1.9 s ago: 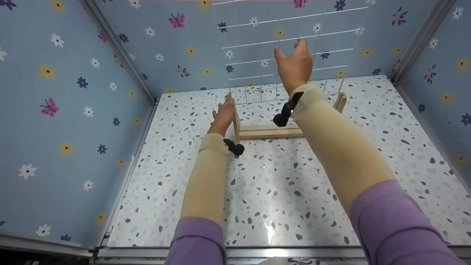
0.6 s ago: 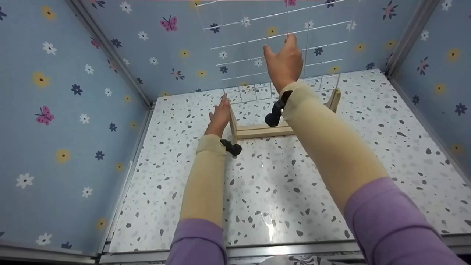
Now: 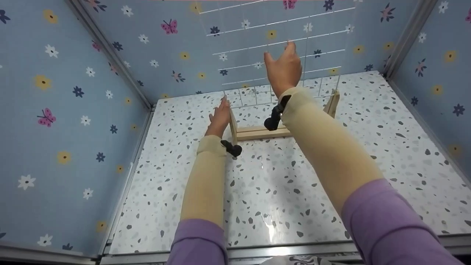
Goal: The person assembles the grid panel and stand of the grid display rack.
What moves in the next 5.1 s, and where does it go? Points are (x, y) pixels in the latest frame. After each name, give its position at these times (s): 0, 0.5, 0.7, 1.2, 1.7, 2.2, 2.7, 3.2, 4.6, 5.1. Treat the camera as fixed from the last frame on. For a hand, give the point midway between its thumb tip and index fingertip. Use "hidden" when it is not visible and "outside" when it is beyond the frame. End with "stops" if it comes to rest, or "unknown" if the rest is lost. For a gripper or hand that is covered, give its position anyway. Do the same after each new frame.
clear grid panel: (280, 48) (280, 51) (281, 52) (282, 54) (282, 56) (281, 56) (280, 59) (281, 62) (282, 71) (284, 72)
right hand: (271, 44) (271, 48) (272, 49) (272, 52) (272, 53) (272, 54) (270, 57) (271, 60) (274, 69) (275, 70)

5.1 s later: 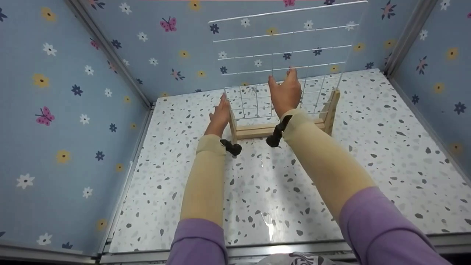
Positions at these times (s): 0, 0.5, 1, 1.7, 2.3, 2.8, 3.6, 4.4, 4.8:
clear grid panel: (283, 70) (283, 72) (282, 76) (282, 81) stops
right hand: (274, 69) (274, 71) (271, 76) (272, 82) (271, 86) (271, 89) (294, 92) (330, 91) (326, 90)

